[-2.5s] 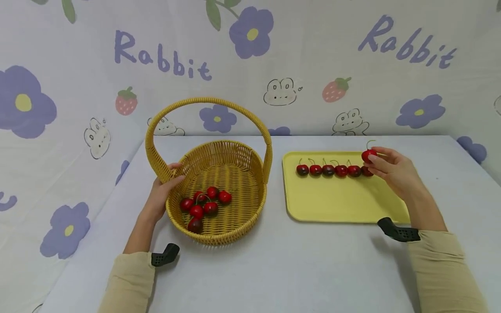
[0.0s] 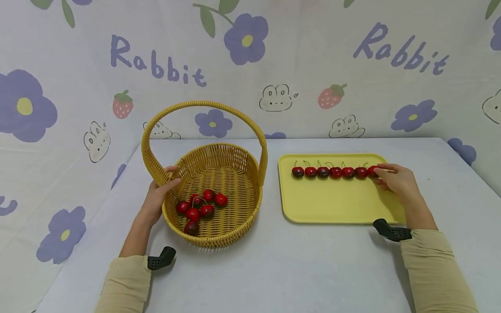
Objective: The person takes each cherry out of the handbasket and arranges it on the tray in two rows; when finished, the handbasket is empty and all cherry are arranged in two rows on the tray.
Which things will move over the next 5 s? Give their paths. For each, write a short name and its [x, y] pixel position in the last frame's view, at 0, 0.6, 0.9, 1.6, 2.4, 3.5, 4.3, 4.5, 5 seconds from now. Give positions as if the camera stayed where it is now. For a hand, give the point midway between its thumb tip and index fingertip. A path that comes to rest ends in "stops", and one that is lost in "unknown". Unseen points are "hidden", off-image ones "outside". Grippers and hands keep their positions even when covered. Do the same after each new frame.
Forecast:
dark red cherry: [192, 229] [192, 229] [192, 229] [192, 229] [192, 229] [192, 229] [192, 228] [192, 228] [198, 220]
right hand: [369, 166] [372, 165] [376, 165] [344, 151] [262, 175] [209, 201] [201, 212] [200, 216] [204, 211]

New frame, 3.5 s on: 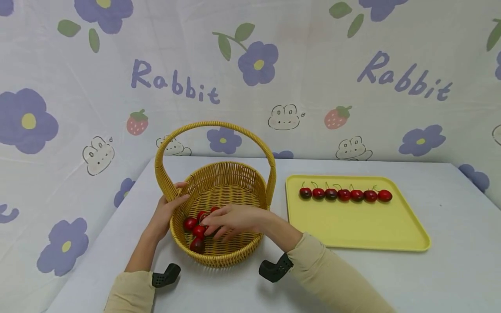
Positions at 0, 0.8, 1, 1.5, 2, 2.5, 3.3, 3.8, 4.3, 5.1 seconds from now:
dark red cherry: [197, 246] [195, 246] [195, 245] [201, 237] [217, 221] [248, 216] [294, 214] [308, 217] [308, 219] [305, 216]
right hand: [213, 217] [204, 229] [203, 233] [207, 227] [224, 211] [251, 209] [290, 208] [302, 210] stops

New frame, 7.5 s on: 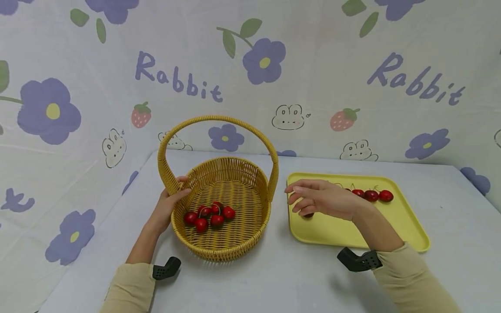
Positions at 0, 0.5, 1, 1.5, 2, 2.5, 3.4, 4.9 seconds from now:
red cherry: [229, 213] [229, 213] [229, 213] [229, 213] [229, 213] [227, 212] [225, 212] [245, 214]
right hand: [291, 189] [259, 192] [239, 191] [232, 192] [232, 195] [230, 199] [228, 208] [248, 207]

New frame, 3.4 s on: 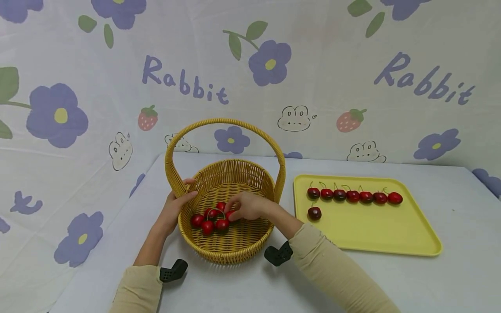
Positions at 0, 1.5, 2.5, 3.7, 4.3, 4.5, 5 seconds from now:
red cherry: [233, 214] [253, 214] [312, 215] [331, 218] stops
right hand: [234, 210] [256, 209] [309, 209] [326, 210] stops

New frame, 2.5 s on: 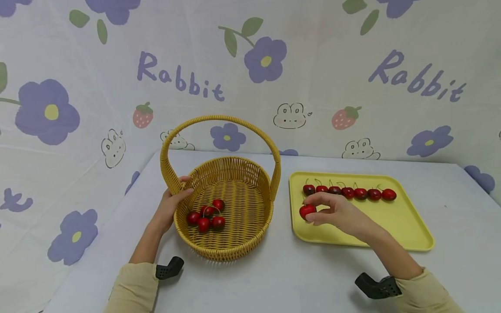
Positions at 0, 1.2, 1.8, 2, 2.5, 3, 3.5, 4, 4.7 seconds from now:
red cherry: [308, 211] [326, 214] stops
right hand: [304, 206] [322, 207] [320, 204] [320, 204] [320, 204] [323, 201] [325, 196] [305, 200] [272, 204]

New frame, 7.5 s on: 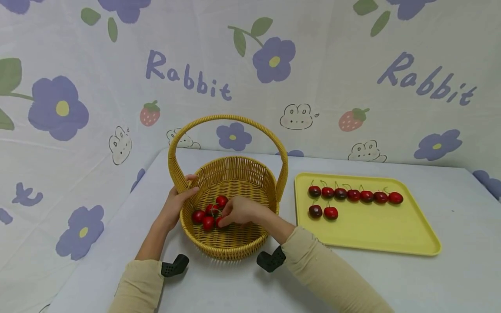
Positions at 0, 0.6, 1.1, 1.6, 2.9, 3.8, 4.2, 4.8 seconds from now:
dark red cherry: [222, 221] [224, 219] [225, 215] [231, 211] [247, 212] [291, 215] [313, 210] [337, 202]
right hand: [228, 216] [229, 213] [227, 211] [230, 208] [247, 207] [289, 209] [309, 204] [331, 196]

